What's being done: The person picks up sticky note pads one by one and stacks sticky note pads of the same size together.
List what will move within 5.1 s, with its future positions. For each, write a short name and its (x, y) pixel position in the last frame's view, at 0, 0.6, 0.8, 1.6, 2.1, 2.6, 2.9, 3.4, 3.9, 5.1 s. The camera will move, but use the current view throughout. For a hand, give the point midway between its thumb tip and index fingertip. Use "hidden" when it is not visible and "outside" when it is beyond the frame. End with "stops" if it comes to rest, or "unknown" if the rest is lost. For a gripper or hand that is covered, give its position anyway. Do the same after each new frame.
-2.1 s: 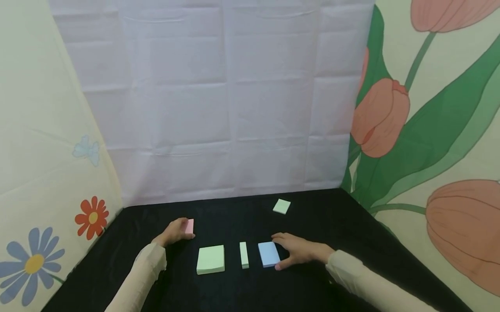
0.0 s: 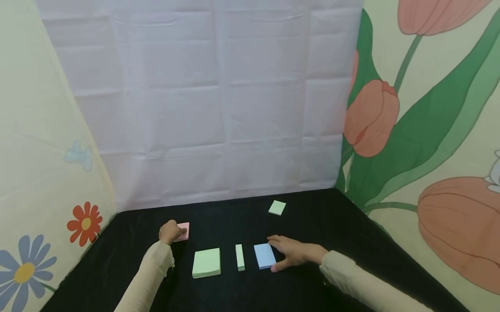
pink sticky note pad: (182, 231) (182, 230) (183, 230) (182, 230) (183, 232) (183, 233) (183, 232) (187, 230) (194, 229) (206, 228)
left hand: (191, 233) (190, 231) (190, 229) (185, 231) (187, 230) (186, 231) (186, 231) (189, 228) (197, 227) (209, 223)

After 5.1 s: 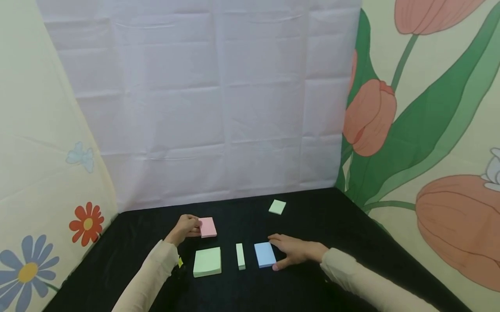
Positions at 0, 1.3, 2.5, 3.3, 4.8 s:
pink sticky note pad: (207, 227) (219, 226) (236, 228) (248, 233) (262, 242)
left hand: (210, 223) (221, 222) (240, 223) (251, 227) (266, 237)

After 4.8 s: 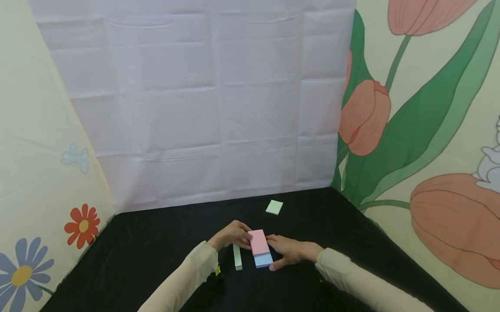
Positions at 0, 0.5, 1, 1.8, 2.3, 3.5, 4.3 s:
pink sticky note pad: (259, 242) (260, 247) (262, 250) stops
left hand: (263, 237) (266, 242) (266, 246) (266, 249) (267, 249) (269, 255) (268, 258)

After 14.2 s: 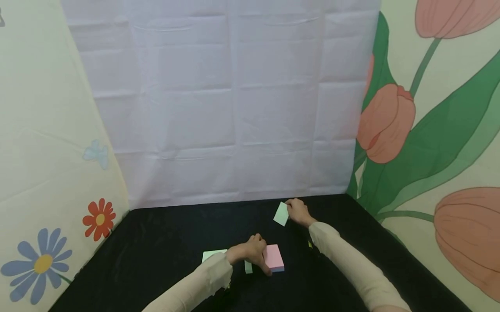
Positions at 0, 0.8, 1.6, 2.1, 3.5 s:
small rectangular green sticky note pad: (282, 214) (279, 217) (277, 233) (275, 243) (270, 255)
right hand: (297, 206) (294, 208) (289, 223) (285, 232) (279, 246)

